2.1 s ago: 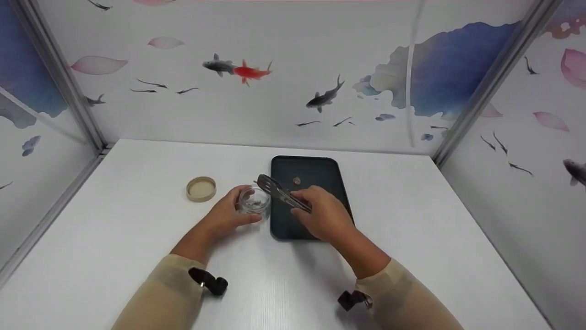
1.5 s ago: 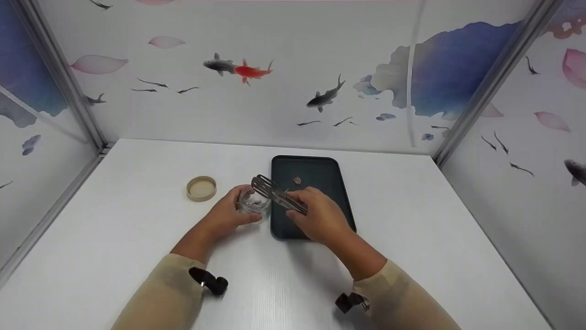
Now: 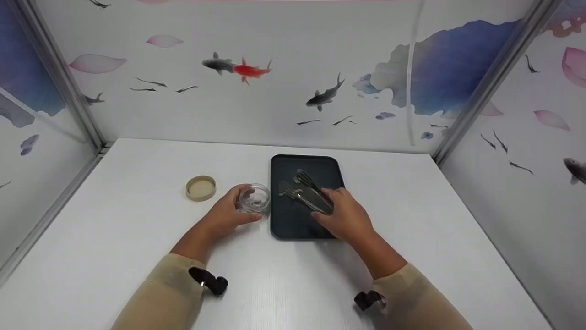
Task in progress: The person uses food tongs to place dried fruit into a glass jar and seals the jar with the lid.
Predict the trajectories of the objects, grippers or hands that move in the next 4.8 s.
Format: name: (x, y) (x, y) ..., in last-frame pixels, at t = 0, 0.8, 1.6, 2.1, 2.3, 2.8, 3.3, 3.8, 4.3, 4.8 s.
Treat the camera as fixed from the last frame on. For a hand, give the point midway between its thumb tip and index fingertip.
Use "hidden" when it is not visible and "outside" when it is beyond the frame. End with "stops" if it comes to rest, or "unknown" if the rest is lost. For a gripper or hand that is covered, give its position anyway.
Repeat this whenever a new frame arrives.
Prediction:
metal food tongs: (309, 194) (311, 200) (314, 199) (315, 197) (314, 194) (303, 193) (285, 196) (277, 200) (277, 199) (289, 191)
dried fruit strip: (297, 192) (297, 192) (298, 190) (296, 187) (294, 183) (280, 179) (259, 180) hidden hidden hidden
right hand: (321, 202) (323, 208) (326, 209) (325, 207) (324, 203) (314, 201) (296, 205) (288, 209) (289, 205) (300, 195)

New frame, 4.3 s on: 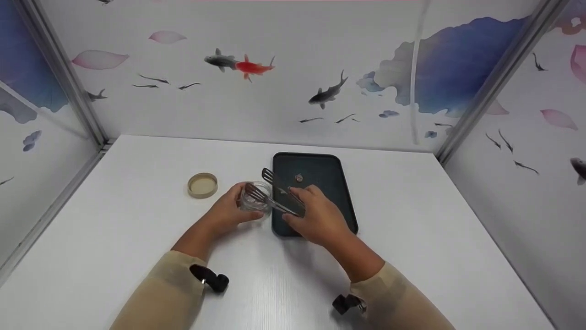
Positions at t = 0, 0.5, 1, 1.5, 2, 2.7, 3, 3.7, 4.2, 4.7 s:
metal food tongs: (278, 197) (291, 190) (305, 189) (303, 195) (303, 196) (304, 196) (304, 195) (306, 195) (307, 190) (301, 186)
right hand: (291, 203) (302, 194) (314, 194) (314, 202) (314, 203) (314, 204) (314, 204) (315, 204) (315, 198) (310, 194)

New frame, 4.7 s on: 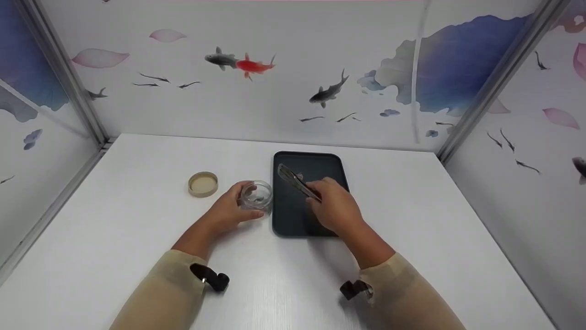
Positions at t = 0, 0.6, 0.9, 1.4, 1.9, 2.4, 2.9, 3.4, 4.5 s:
metal food tongs: (301, 185) (278, 191) (273, 193) (277, 193) (279, 189) (293, 184) (307, 179) (312, 181) (314, 185)
right hand: (311, 193) (289, 199) (284, 201) (287, 199) (289, 196) (304, 189) (317, 185) (321, 185) (323, 191)

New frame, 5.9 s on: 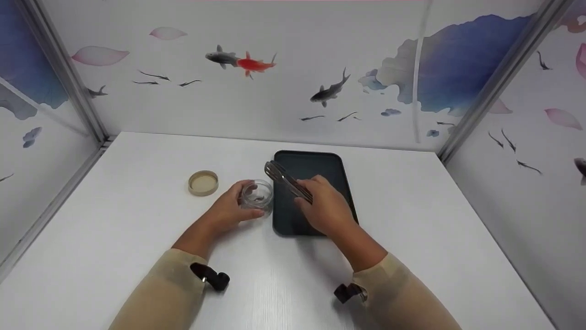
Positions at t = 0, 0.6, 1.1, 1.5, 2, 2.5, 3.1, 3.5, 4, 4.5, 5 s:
metal food tongs: (291, 184) (279, 190) (278, 189) (293, 181) (334, 176) (363, 180) (384, 184) (390, 189) (392, 191) (391, 191) (396, 199)
round dried fruit piece: (269, 169) (257, 176) hidden hidden hidden hidden hidden hidden hidden hidden hidden
right hand: (300, 191) (289, 198) (289, 196) (306, 187) (342, 181) (371, 183) (391, 189) (397, 193) (399, 193) (389, 183) (353, 178)

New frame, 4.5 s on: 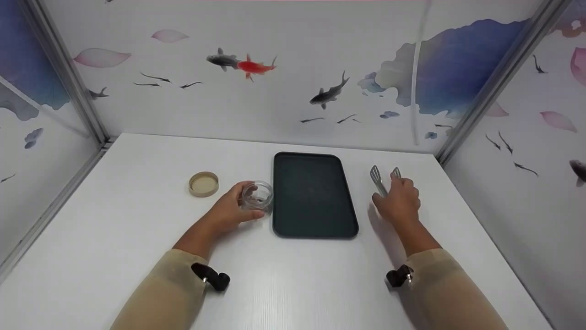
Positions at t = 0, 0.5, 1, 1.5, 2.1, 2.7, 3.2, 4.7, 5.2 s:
left hand: (264, 198) (264, 198) (263, 198) (262, 196) (261, 195) (260, 195) (259, 195) (206, 177) (209, 182)
right hand: (388, 184) (352, 180) (319, 179) (292, 182) (275, 190) (266, 196) stops

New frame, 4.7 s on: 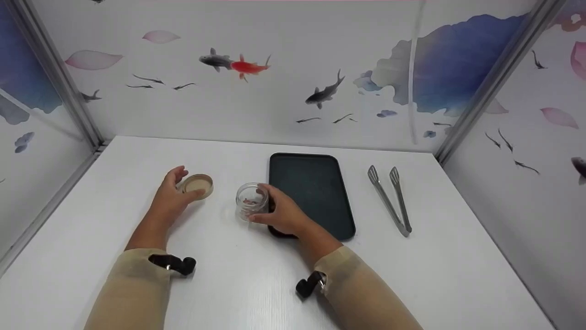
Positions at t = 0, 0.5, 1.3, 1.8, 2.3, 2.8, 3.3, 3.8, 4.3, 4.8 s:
clear glass jar: (252, 202) (253, 201) (253, 202) (257, 194) (258, 189) (262, 186) (261, 186) (259, 187) (259, 190) (258, 192)
beige jar lid: (198, 186) (198, 186) (201, 184) (212, 178) (215, 176) (220, 173) (223, 171) (226, 172) (237, 176) (244, 183)
left hand: (200, 179) (203, 184) (207, 181) (218, 176) (222, 174) (226, 174) (229, 170) (233, 169) (247, 173) (257, 180)
right hand: (259, 201) (258, 201) (257, 201) (262, 193) (264, 189) (265, 186) (266, 184) (263, 187) (261, 189) (258, 193)

